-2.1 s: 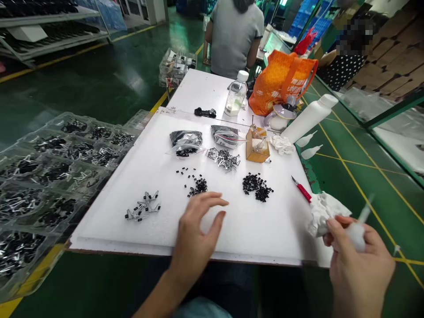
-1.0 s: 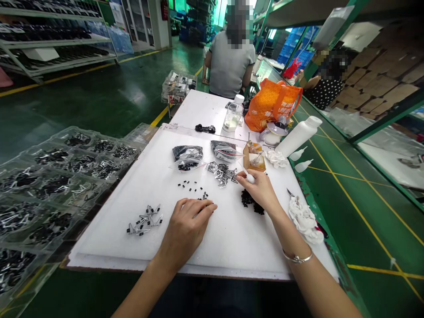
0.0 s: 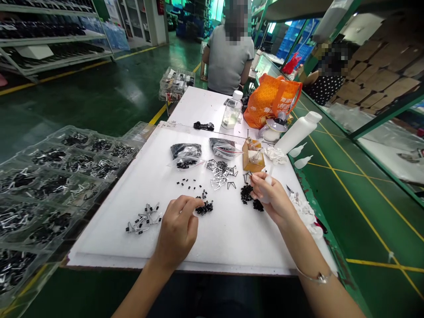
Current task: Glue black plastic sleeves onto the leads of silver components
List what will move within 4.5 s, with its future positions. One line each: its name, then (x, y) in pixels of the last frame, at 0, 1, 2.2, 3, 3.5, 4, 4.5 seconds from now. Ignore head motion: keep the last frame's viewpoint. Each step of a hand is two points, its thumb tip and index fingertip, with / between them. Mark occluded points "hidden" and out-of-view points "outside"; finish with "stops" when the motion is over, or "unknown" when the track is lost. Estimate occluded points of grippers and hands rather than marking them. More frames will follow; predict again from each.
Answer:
small white glue bottle with long nozzle: (268, 181) (270, 246) (319, 227) (340, 226) (365, 247) (341, 298) (332, 287)
silver V-shaped component: (248, 178) (242, 231) (215, 224) (216, 223) (227, 235) (235, 247) (236, 249)
left hand: (188, 211)/(204, 208) (235, 238)/(233, 216) (215, 224)/(210, 217) (213, 223)/(205, 218) (222, 233)/(217, 224) (228, 246)/(229, 240) (232, 244)/(232, 241)
right hand: (252, 176)/(253, 181) (244, 238)/(244, 237) (317, 221)/(312, 209) (329, 213)/(311, 214) (390, 244)/(329, 225) (305, 282)/(275, 254) (364, 313)/(290, 259)

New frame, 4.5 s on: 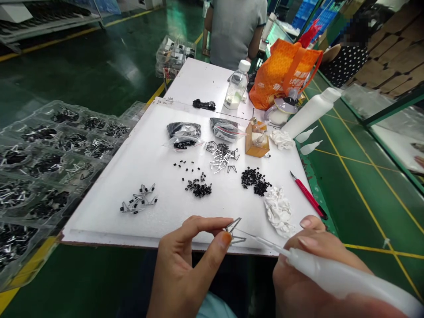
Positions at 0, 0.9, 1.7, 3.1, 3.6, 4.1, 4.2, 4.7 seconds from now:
small white glue bottle with long nozzle: (344, 281) (342, 274) (340, 267) (327, 268) (332, 270) (331, 267) (338, 264) (353, 240)
silver V-shaped component: (233, 233) (233, 234) (233, 232) (229, 224) (228, 224) (228, 224) (227, 224) (222, 218)
left hand: (228, 228)/(229, 225) (228, 227)/(230, 228) (226, 227)/(226, 228) (222, 220)/(221, 221) (222, 218)/(220, 219) (222, 219)/(221, 220) (223, 218)/(219, 221) (218, 216)/(213, 216)
right hand: (384, 314)/(294, 248) (411, 315)/(297, 246) (379, 299)/(299, 240) (362, 294)/(288, 247) (371, 292)/(294, 245) (368, 293)/(293, 247) (379, 290)/(301, 246) (350, 226)/(333, 229)

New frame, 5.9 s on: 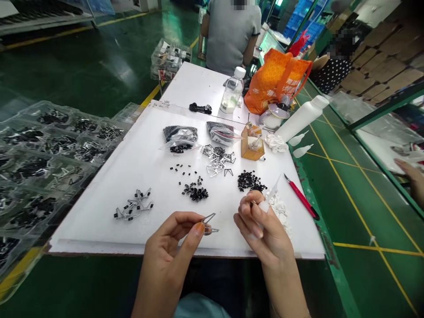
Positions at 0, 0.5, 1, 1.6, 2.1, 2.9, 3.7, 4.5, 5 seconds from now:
small white glue bottle with long nozzle: (264, 207) (274, 225) (278, 234) (276, 234) (277, 238) (274, 249) (275, 248) (270, 237) (286, 164)
silver V-shaped component: (208, 224) (217, 223) (228, 227) (231, 226) (234, 229) (245, 233) (247, 234) (240, 233) (233, 234)
black plastic sleeve: (252, 204) (266, 224) (262, 225) (260, 222) (258, 226) (245, 237) (246, 237) (239, 230) (229, 224)
left hand: (205, 222)/(202, 223) (214, 220)/(210, 221) (222, 225)/(222, 228) (221, 228)/(226, 227) (224, 230)/(229, 231) (231, 238)/(241, 241) (229, 238)/(243, 243) (230, 229)/(233, 234) (226, 221)/(226, 227)
right hand: (251, 203)/(244, 204) (268, 224)/(264, 222) (263, 222)/(262, 220) (259, 221)/(260, 220) (257, 224)/(262, 227) (243, 238)/(247, 240) (244, 237)/(251, 237) (250, 227)/(242, 230) (273, 151)/(270, 144)

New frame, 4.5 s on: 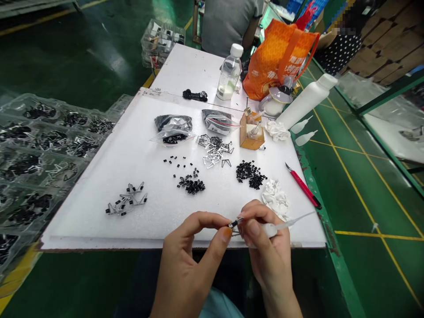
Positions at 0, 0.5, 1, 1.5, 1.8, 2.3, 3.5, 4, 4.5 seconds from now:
small white glue bottle with long nozzle: (268, 231) (287, 152) (273, 128) (300, 159) (297, 221) (307, 209) (272, 236) (278, 245) (270, 191)
silver V-shaped component: (235, 227) (227, 228) (210, 213) (213, 212) (220, 217) (219, 218) (237, 228) (240, 234) (224, 236)
black plastic sleeve: (234, 223) (223, 218) (206, 206) (210, 208) (214, 210) (214, 211) (235, 231) (239, 237) (217, 225)
left hand: (225, 224)/(228, 228) (219, 215)/(220, 221) (205, 205)/(203, 212) (209, 209)/(206, 215) (211, 209)/(209, 216) (210, 210)/(209, 216) (221, 235)/(230, 236) (224, 240)/(237, 241) (228, 223)/(223, 213)
right hand: (246, 220)/(238, 223) (273, 138)/(269, 131) (256, 120)/(254, 130) (312, 127)/(289, 131) (308, 197)/(285, 205) (331, 178)/(304, 184) (241, 220)/(240, 225) (245, 230)/(245, 236) (254, 186)/(255, 185)

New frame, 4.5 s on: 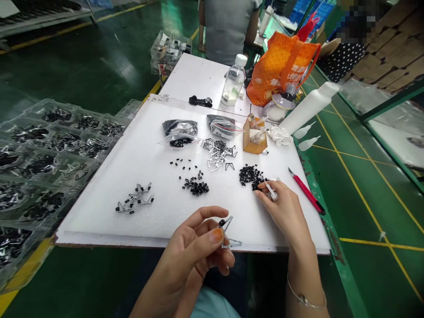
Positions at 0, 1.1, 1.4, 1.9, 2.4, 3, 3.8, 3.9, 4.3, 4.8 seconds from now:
small white glue bottle with long nozzle: (273, 194) (292, 197) (283, 214) (274, 234) (271, 237) (273, 234) (271, 246) stops
silver V-shaped component: (229, 233) (224, 235) (222, 226) (221, 213) (223, 213) (226, 214) (241, 228) (242, 228) (245, 228) (248, 223)
black plastic sleeve: (222, 223) (217, 224) (217, 218) (213, 210) (215, 211) (217, 214) (231, 233) (231, 232) hidden hidden
black plastic sleeve: hidden hidden hidden (267, 217) (262, 218) (257, 219) (244, 234) (245, 234) (246, 232) (246, 226)
left hand: (232, 221)/(228, 213) (225, 223)/(230, 213) (221, 217)/(226, 206) (221, 212)/(217, 197) (224, 215)/(221, 195) (225, 219)/(223, 199) (226, 239)/(238, 224) (226, 239)/(239, 224) (227, 240)/(242, 228) (229, 238)/(247, 230)
right hand: (257, 189)/(258, 189) (272, 181)/(272, 184) (267, 192)/(261, 192) (268, 214)/(266, 216) (264, 211)/(261, 212) (259, 218)/(259, 217) (242, 235)/(247, 235) (242, 235)/(247, 233) (243, 234)/(250, 233) (243, 229)/(254, 228)

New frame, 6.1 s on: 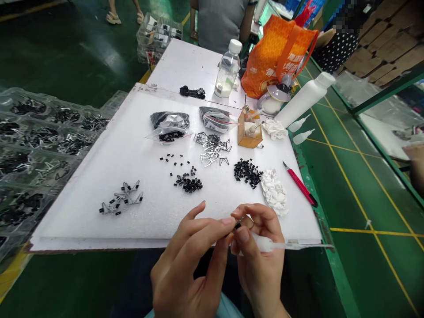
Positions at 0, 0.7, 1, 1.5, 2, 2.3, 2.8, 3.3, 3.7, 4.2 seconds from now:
small white glue bottle with long nozzle: (264, 244) (274, 128) (279, 126) (296, 210) (298, 209) (305, 134) (245, 215) (251, 237) (252, 240) (252, 241)
silver V-shaped component: (242, 222) (203, 210) (198, 209) (202, 213) (205, 214) (200, 214) (202, 223) (222, 230) (226, 230) (226, 228)
black plastic sleeve: hidden (194, 207) (189, 208) (192, 212) (194, 215) (190, 216) (193, 226) hidden hidden hidden
black plastic sleeve: (237, 225) (209, 213) (204, 213) (210, 217) (212, 217) (209, 218) (210, 222) (224, 231) (228, 232) (227, 232)
thin metal needle: hidden hidden hidden (249, 204) (253, 194) (276, 120) hidden hidden hidden hidden
left hand: (219, 236)/(234, 226) (204, 206)/(197, 195) (198, 207)/(191, 196) (200, 214)/(192, 206) (203, 215)/(193, 207) (199, 214)/(189, 208) (195, 225)/(192, 219) (207, 235)/(222, 231) (207, 239)/(225, 239) (208, 238)/(222, 235)
right hand: (236, 229)/(247, 212) (254, 120)/(253, 126) (259, 114)/(256, 122) (316, 177)/(292, 188) (322, 181)/(297, 187) (299, 109)/(287, 118) (218, 219)/(206, 199) (218, 238)/(221, 226) (217, 238)/(224, 233) (218, 239)/(222, 227)

